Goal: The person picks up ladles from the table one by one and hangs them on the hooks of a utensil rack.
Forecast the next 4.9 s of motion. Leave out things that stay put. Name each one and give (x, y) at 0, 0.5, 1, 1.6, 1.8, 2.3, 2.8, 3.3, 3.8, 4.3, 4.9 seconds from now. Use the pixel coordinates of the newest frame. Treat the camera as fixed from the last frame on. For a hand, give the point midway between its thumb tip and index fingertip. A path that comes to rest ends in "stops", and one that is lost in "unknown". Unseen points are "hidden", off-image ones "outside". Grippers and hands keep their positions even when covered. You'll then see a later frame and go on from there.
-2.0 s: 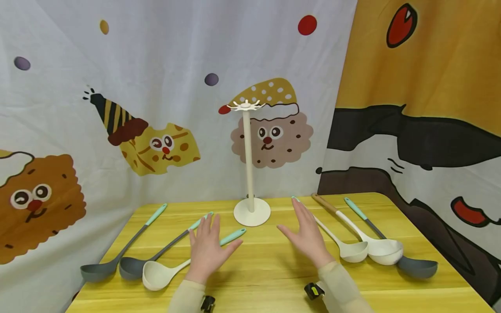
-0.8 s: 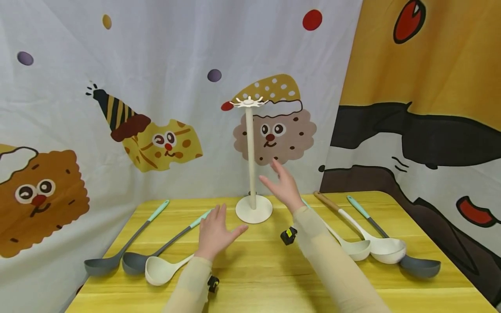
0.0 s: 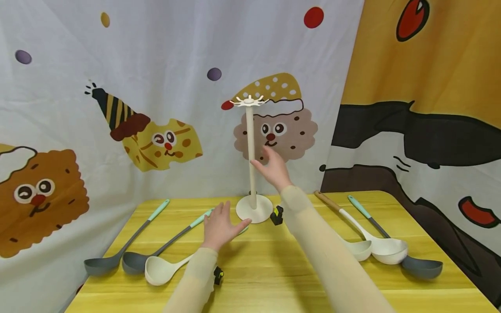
white utensil rack: (251, 162) (251, 161) (252, 162) (261, 161) (268, 159) (283, 165) (288, 173) (285, 177) (279, 181) (274, 185) (270, 188)
white ladle with mint handle: (191, 257) (191, 257) (191, 257) (191, 257) (191, 257) (191, 257) (191, 257) (191, 257) (191, 257) (191, 257) (202, 252)
right hand: (258, 153) (250, 149) (250, 150) (260, 152) (267, 151) (280, 157) (285, 165) (282, 169) (276, 172) (271, 175) (266, 178)

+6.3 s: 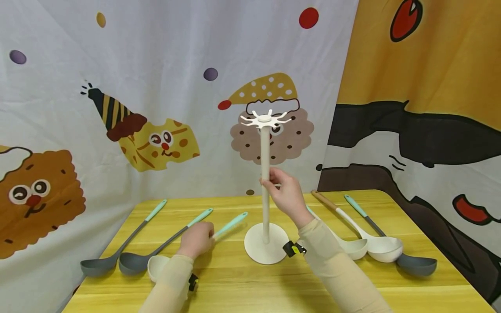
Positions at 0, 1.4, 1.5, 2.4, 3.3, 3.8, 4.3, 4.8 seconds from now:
white ladle with mint handle: (202, 245) (216, 219) (217, 218) (224, 197) (228, 179) (231, 169) (235, 166) (238, 166)
left hand: (213, 240) (224, 214) (225, 212) (227, 195) (231, 178) (234, 168) (238, 165) (241, 165)

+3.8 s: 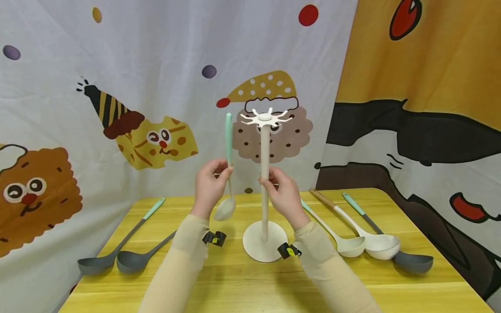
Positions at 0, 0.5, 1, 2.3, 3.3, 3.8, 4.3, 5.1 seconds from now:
white ladle with mint handle: (229, 168) (234, 165) (237, 165) (252, 167) stops
left hand: (233, 167) (237, 164) (240, 164) (249, 171) (231, 201) (218, 208) (210, 212) (200, 219)

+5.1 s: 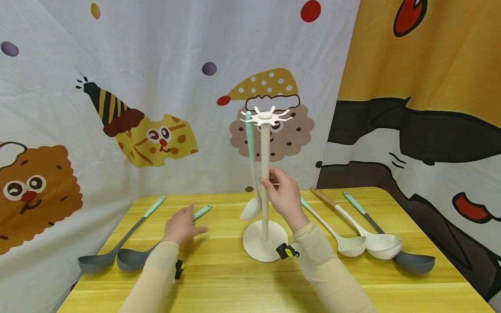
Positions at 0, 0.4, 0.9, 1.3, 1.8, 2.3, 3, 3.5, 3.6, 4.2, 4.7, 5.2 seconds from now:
gray ladle with mint handle: (164, 239) (164, 239) (164, 239) (164, 239) (164, 239) (164, 239) (166, 238) (167, 238) (168, 238) (171, 238) (177, 233) (185, 224)
left hand: (200, 218) (194, 222) (190, 226) (187, 231) (186, 236) (184, 235) (179, 234) (176, 233) (176, 233) (180, 234) (188, 229) (196, 220)

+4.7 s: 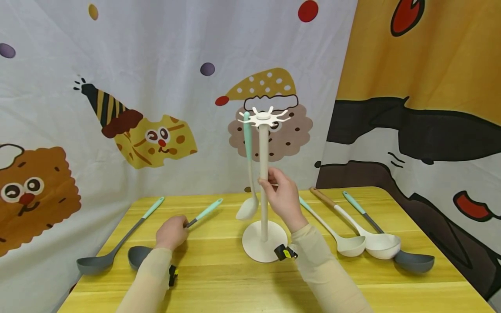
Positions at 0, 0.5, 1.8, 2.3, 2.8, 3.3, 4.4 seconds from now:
gray ladle with mint handle: (176, 234) (184, 225) (198, 202) (200, 193) (201, 187) (202, 181) (216, 177)
left hand: (187, 230) (195, 221) (203, 199) (203, 191) (204, 186) (205, 182) (219, 179)

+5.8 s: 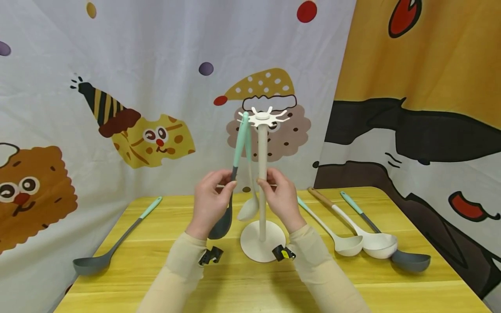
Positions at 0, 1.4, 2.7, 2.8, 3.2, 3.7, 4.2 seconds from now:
gray ladle with mint handle: (233, 177) (245, 177) stops
left hand: (237, 180) (247, 184) (236, 190) (234, 192) (229, 199) (225, 206) (216, 211)

